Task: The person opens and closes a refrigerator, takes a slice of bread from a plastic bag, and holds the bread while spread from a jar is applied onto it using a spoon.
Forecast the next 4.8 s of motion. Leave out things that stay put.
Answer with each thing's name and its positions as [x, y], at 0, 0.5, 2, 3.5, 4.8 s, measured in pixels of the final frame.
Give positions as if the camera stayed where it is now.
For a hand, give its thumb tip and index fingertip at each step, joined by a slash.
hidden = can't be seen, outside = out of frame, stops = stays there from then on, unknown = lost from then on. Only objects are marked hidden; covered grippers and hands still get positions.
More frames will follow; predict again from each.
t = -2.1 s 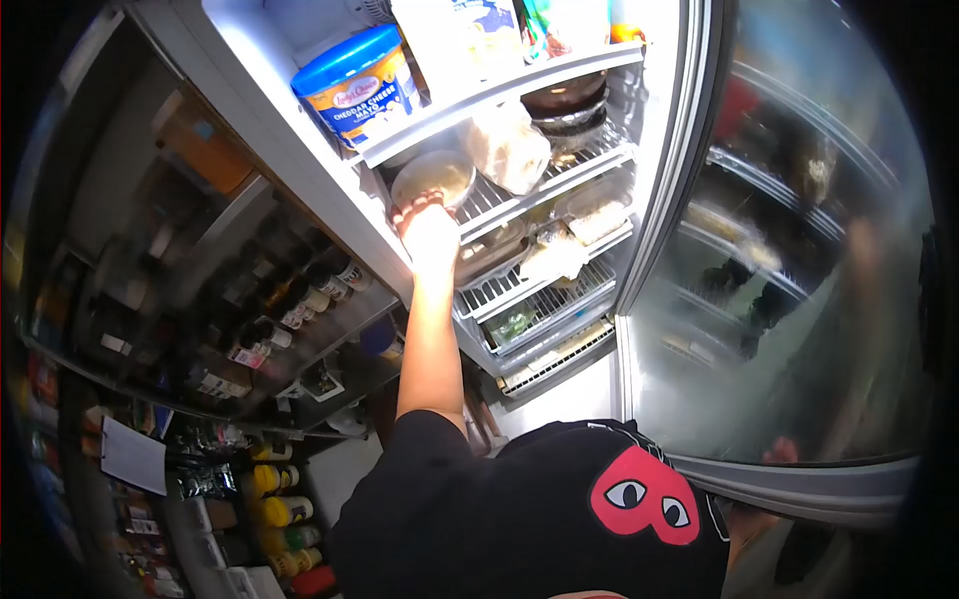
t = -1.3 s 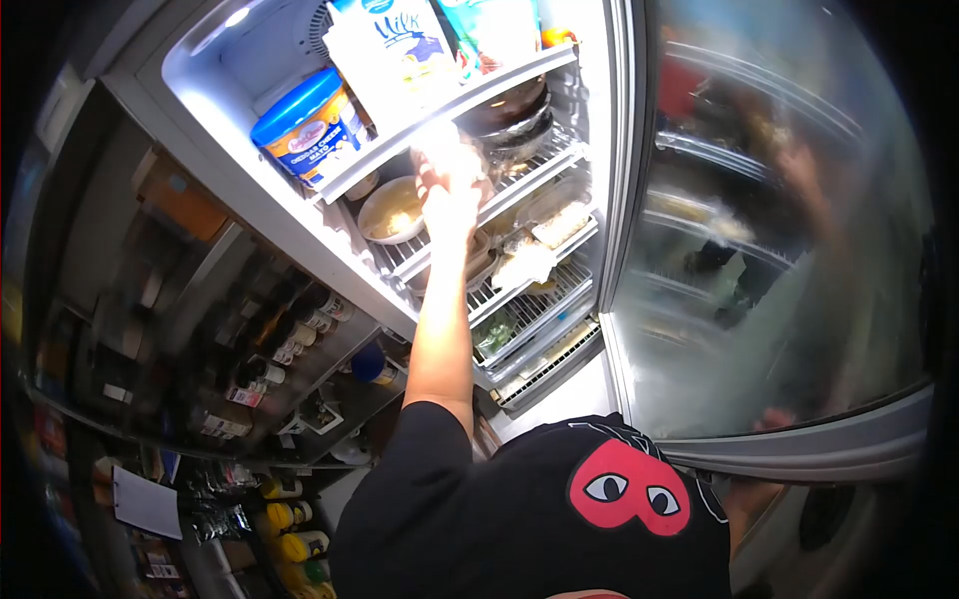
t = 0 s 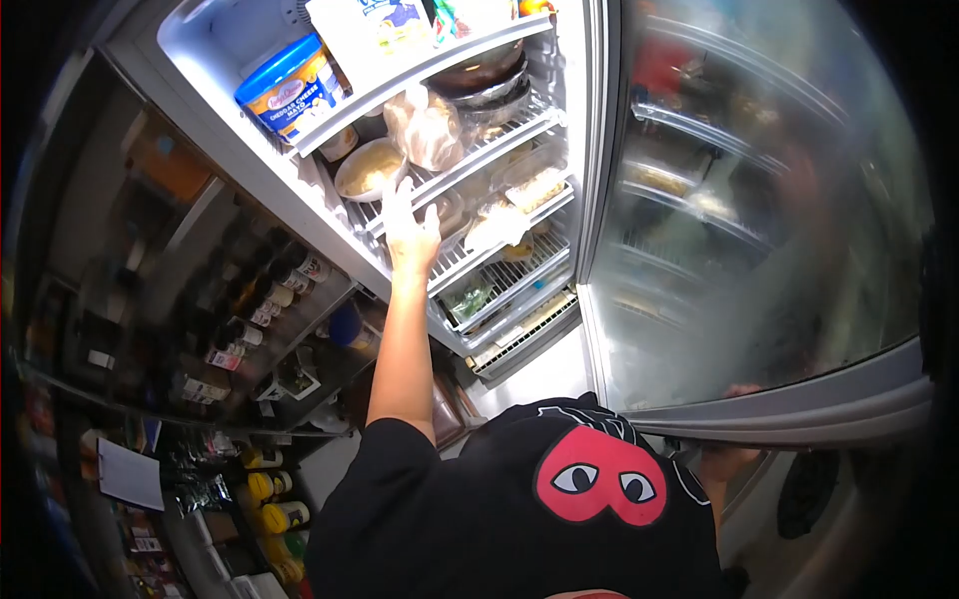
glass refrigerator door: [742, 225] [750, 227] [734, 262] [472, 169] [542, 90]
small red bag clip: hidden hidden hidden [577, 466] [773, 289]
left hand: [432, 207]/[408, 181] [465, 329]/[458, 310] [538, 425]/[539, 403] [487, 402]/[469, 381] [621, 262]/[617, 259]
right hand: [748, 419]/[754, 393] [737, 411]/[748, 395] [729, 463]/[727, 459] [580, 469]/[582, 466] [779, 292]/[777, 288]

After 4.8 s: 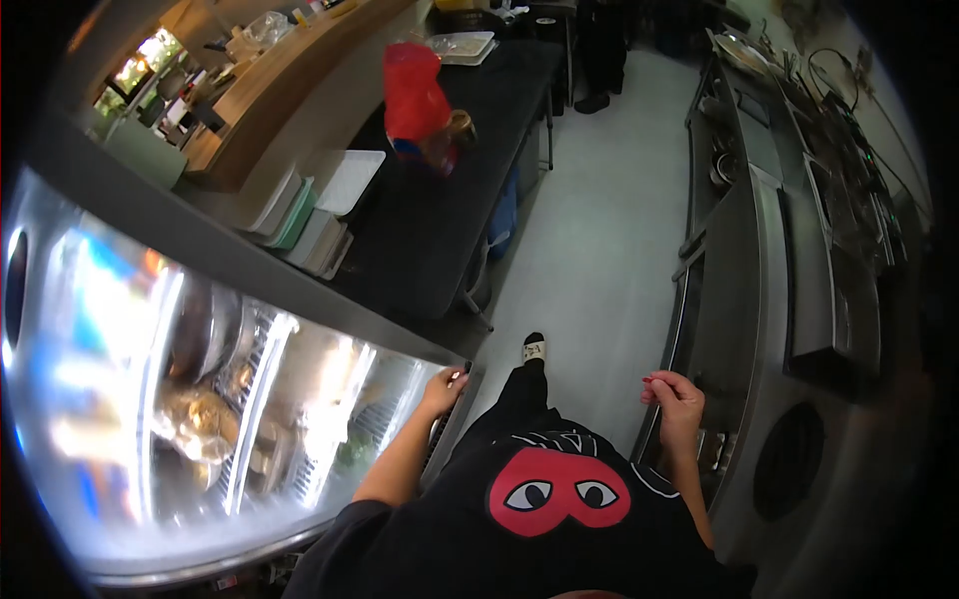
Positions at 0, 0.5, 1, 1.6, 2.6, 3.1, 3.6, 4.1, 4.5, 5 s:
open jar of brown spread: [460, 129] [460, 129] [461, 128] [472, 109] [460, 103] stops
small red bag clip: [647, 380] [667, 209] [628, 129] [592, 61] [505, 88] [509, 157] [508, 172] [535, 202] [542, 208] [506, 183]
left hand: [464, 378]/[461, 371] [493, 192]/[490, 190] [485, 146]/[455, 146] [486, 119]/[455, 117] [503, 87]/[492, 81] [511, 155]/[504, 153] [538, 234]/[532, 234] [531, 265]/[530, 273] [483, 262]/[483, 266] [499, 246]/[499, 260]
right hand: [657, 382]/[653, 375] [675, 206]/[673, 203] [633, 125]/[631, 126] [595, 57]/[593, 60] [507, 89]/[505, 90] [509, 157]/[508, 159] [505, 165]/[509, 167] [535, 198]/[534, 194] [542, 203]/[540, 200] [506, 182]/[503, 178]

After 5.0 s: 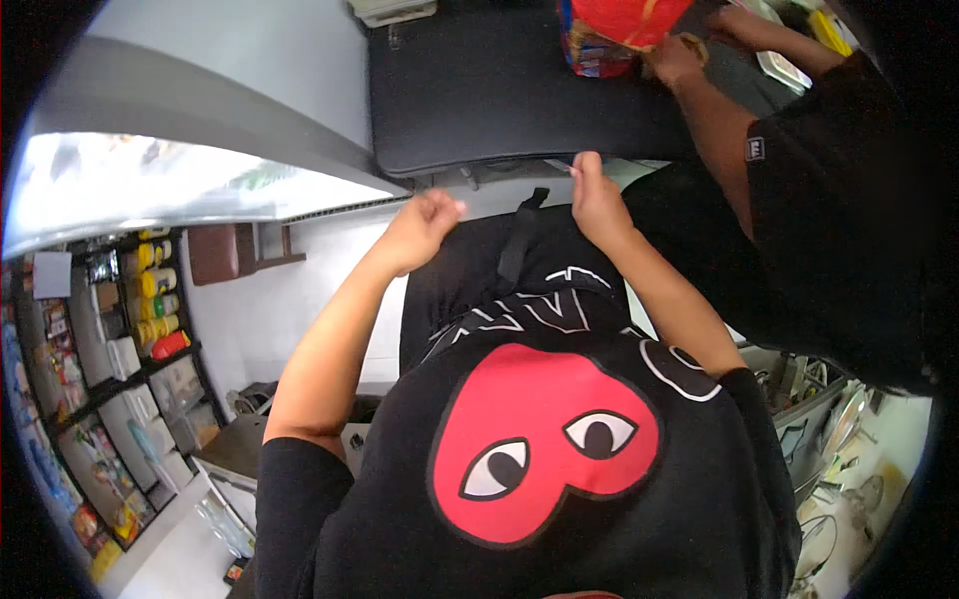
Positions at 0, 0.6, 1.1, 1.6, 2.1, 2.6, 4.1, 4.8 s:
small red bag clip: [574, 171] [619, 130] hidden hidden hidden hidden [580, 166] [559, 52]
left hand: [461, 210]/[451, 216] [460, 189]/[450, 194] [549, 307]/[575, 296] [500, 258]/[500, 257] [532, 261]/[561, 263] [556, 262]/[569, 260] [374, 313]/[387, 281] [67, 166]/[46, 167]
right hand: [574, 171]/[579, 163] [626, 123]/[631, 121] [592, 241]/[595, 244] [574, 239]/[576, 239] [569, 176]/[572, 182] [525, 154]/[529, 160] [589, 154]/[589, 158] [570, 46]/[556, 46]

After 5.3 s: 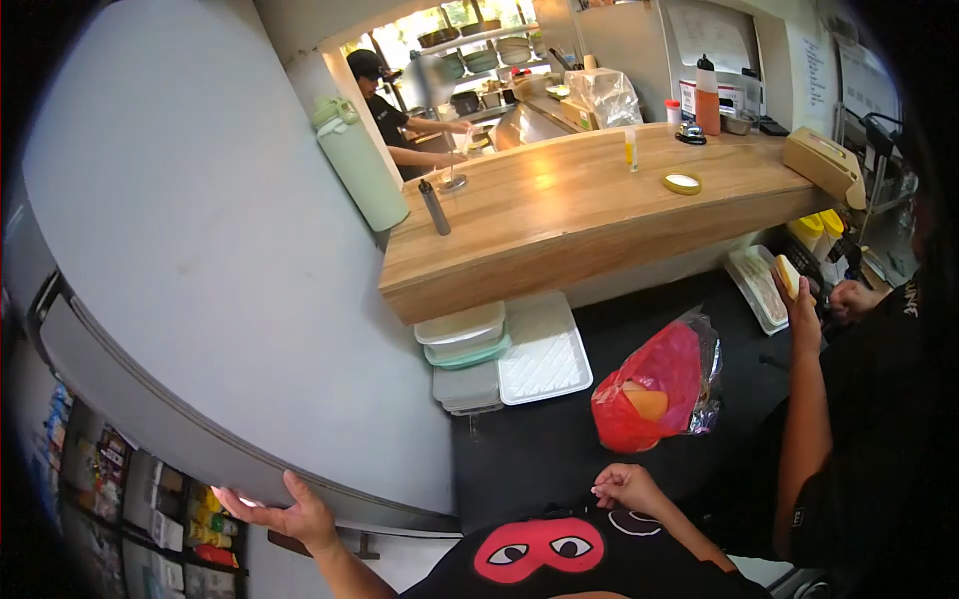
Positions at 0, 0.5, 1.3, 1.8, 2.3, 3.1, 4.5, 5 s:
left hand: [283, 474]/[221, 491] [245, 503]/[184, 501] unknown
right hand: [596, 488]/[597, 486] [610, 494]/[607, 492] [662, 424]/[656, 420] unknown

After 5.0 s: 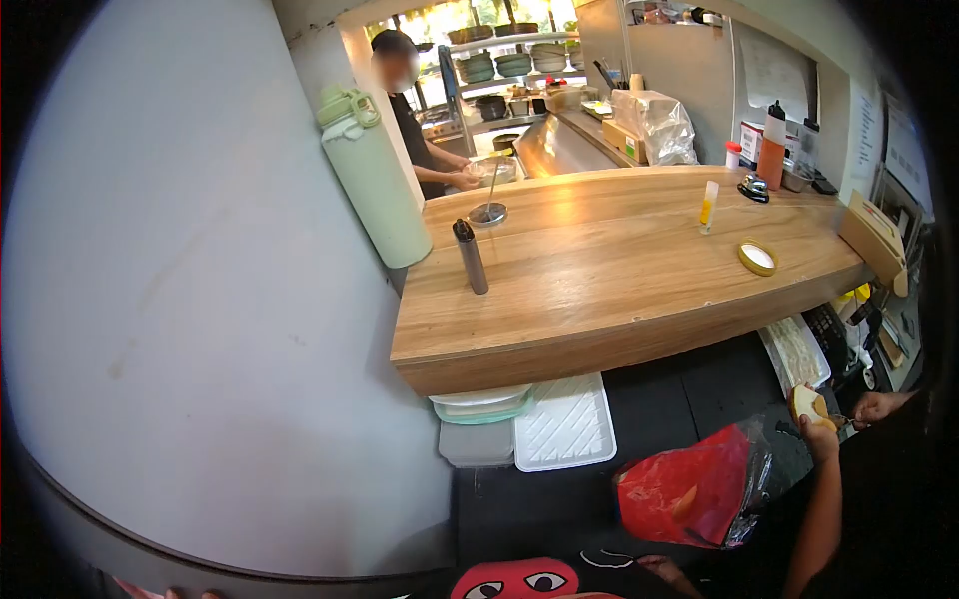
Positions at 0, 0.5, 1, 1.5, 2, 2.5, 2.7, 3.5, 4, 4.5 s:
left hand: [210, 595]/[169, 583] outside/[172, 587] outside/[170, 592] outside/[173, 596] outside/[172, 595] outside/[178, 593] outside/[185, 596] outside/[190, 597] stops
right hand: [641, 566]/[636, 563] [637, 566]/[632, 567] [636, 566]/[630, 567] [635, 566]/[630, 568] [634, 566]/[631, 566] [634, 566]/[633, 563] [634, 566]/[633, 564] [594, 559]/[593, 554] [592, 548]/[590, 544] [598, 548]/[598, 546]

